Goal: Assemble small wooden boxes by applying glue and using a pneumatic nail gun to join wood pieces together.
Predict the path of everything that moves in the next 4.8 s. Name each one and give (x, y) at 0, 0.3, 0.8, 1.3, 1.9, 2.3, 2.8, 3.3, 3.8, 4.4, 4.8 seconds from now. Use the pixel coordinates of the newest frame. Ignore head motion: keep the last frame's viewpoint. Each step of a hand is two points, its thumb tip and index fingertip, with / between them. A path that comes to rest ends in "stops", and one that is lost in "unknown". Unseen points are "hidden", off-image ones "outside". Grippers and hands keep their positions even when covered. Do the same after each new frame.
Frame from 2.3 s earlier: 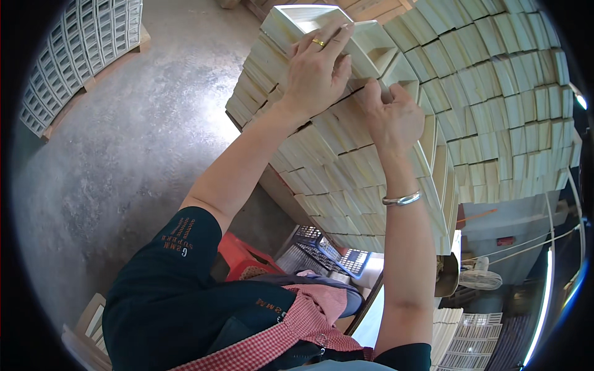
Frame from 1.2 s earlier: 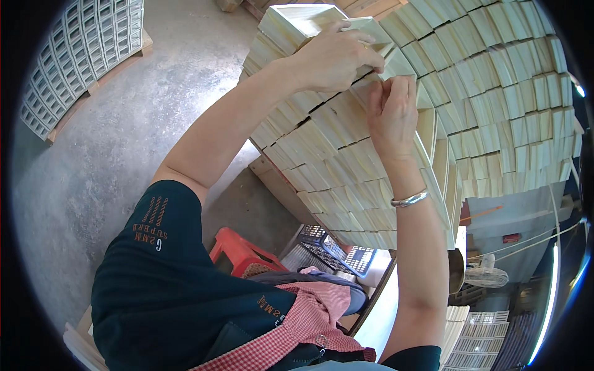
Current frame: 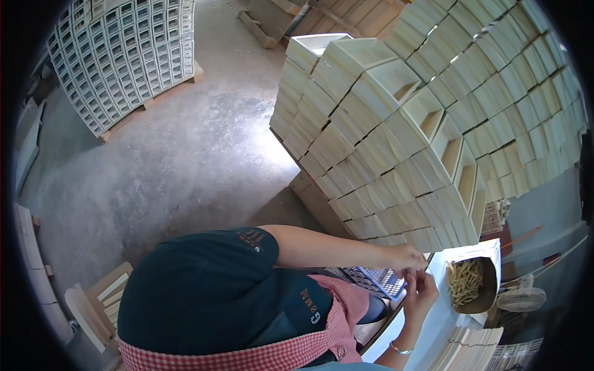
grooved wooden strip: hidden hidden hidden outside outside outside outside (366, 357) outside outside outside
left hand: (424, 260)/(421, 269) (418, 306)/(407, 314) (399, 340)/(401, 343) (395, 320)/(399, 323) (385, 325)/(397, 328) (420, 352)/(421, 351) (419, 364)/(412, 365) (396, 355)/(384, 353) (391, 345)/(392, 343) (409, 317)/(417, 324) (410, 322)/(420, 328)
right hand: (408, 278)/(411, 275) (398, 315)/(400, 310) outside/(385, 369) outside outside outside outside outside outside outside outside

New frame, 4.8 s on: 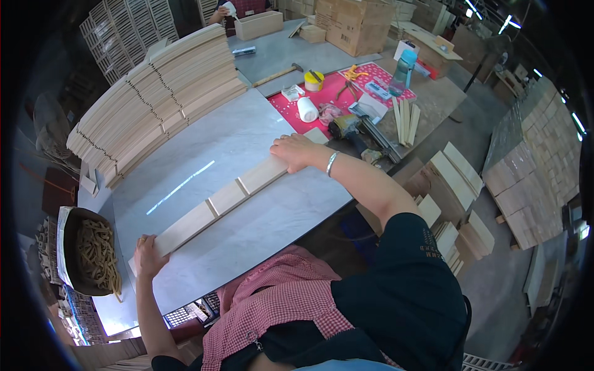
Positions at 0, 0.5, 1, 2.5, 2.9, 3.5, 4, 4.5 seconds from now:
grooved wooden strip: (227, 198) (235, 206) (249, 226) (257, 229) (259, 230) (258, 233) stops
left hand: (165, 255)/(154, 239) (169, 263)/(160, 245) (184, 282)/(170, 263) (189, 283)/(176, 270) (162, 284)/(147, 281) (161, 284)/(148, 282) (147, 258)/(134, 254) (144, 234)/(134, 236)
right hand: (291, 163)/(278, 153) (299, 174)/(288, 164) (312, 190)/(303, 179) (327, 191)/(323, 178) (349, 168)/(348, 163) (348, 171)/(347, 167) (327, 145)/(327, 138) (308, 132)/(313, 133)

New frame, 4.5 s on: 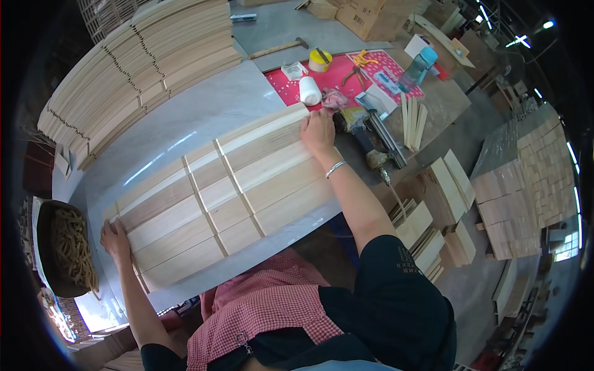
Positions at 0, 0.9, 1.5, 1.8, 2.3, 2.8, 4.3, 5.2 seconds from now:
pneumatic nail gun: (363, 135) (363, 135) (363, 135) (363, 135) (363, 135) (363, 135) (357, 133) (379, 137)
left hand: (117, 222)/(108, 222) (119, 219)/(107, 220) (158, 235)/(130, 219) (228, 259)/(202, 221) (229, 252)/(206, 216) (232, 249)/(212, 213) (215, 253)/(206, 222) (229, 261)/(213, 227)
right hand: (306, 118)/(311, 119) (312, 114)/(321, 113) (333, 147)/(340, 133) (339, 156)/(345, 145) (337, 150)/(338, 141) (339, 150)/(340, 141) (356, 147)/(366, 142) (301, 92)/(316, 86)

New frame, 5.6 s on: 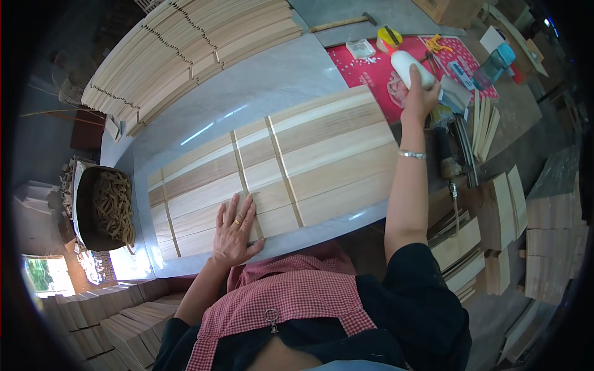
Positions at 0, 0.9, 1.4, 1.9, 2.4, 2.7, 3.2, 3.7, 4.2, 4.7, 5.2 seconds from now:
white glue bottle with red nozzle: (410, 70) (402, 102) (418, 124) (430, 152) (443, 180) (449, 199) (444, 195) (450, 197) (344, 140) (303, 123) (338, 211)
right hand: (408, 70)/(417, 75) (403, 95)/(417, 103) (420, 117)/(431, 124) (434, 145)/(444, 150) (448, 174)/(455, 176) (456, 193)/(460, 194) (456, 189)/(454, 192) (461, 191)/(458, 191) (350, 133)/(361, 133) (303, 118)/(325, 115) (345, 205)/(363, 196)

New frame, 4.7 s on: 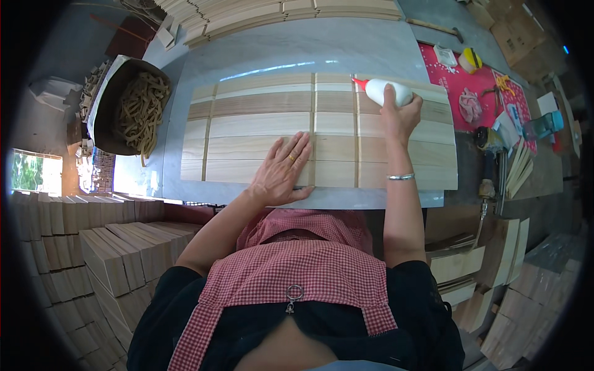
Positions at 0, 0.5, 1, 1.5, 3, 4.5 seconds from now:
white glue bottle with red nozzle: (386, 93) (398, 182) (384, 149) (350, 91) (250, 81) (268, 158)
left hand: (310, 186)/(310, 143) (310, 182)/(310, 140) (300, 183)/(296, 136) (283, 185)/(278, 138) (211, 107)/(210, 94) (198, 132)/(201, 116)
right hand: (388, 88)/(403, 96) (404, 180)/(416, 180) (397, 142)/(399, 144) (352, 86)/(370, 91) (244, 77)/(267, 76) (278, 158)/(296, 145)

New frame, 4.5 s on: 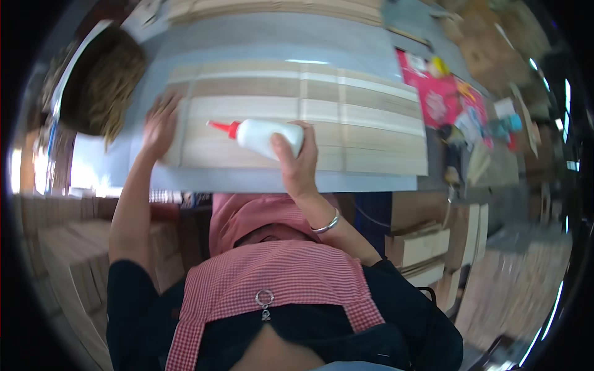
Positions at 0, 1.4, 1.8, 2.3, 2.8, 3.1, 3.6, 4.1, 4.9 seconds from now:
grooved wooden strip: (323, 159) (313, 122) (310, 99) (327, 126) (306, 130) (294, 141) (289, 141) (287, 140) (298, 129)
grooved wooden strip: (323, 134) (322, 100) (317, 75) stops
grooved wooden strip: (323, 111) (322, 79) (316, 58) stops
grooved wooden strip: (323, 91) (322, 63) (316, 44) stops
grooved wooden strip: (323, 77) (322, 53) (314, 34) (314, 34) (314, 34) (305, 38) (297, 41) (305, 39) (318, 36)
grooved wooden strip: (323, 69) (324, 45) (316, 27) (316, 27) (310, 30) (304, 31) (311, 31) (317, 30) (317, 30)
white glue bottle with red nozzle: (266, 138) (433, 89) stops
left hand: (176, 112)/(180, 95) (215, 132)/(220, 110) (224, 116)/(225, 89) (169, 143)/(172, 126) (162, 155)/(170, 149) (160, 158)/(168, 151) (160, 157)/(168, 150) stops
right hand: (280, 139)/(295, 128) (372, 142)/(376, 119) (369, 118)/(372, 102) (391, 140)/(394, 126) (344, 37)/(352, 33) (349, 37)/(355, 37) (406, 68)/(402, 57) (408, 77)/(400, 67) (438, 96)/(445, 96)

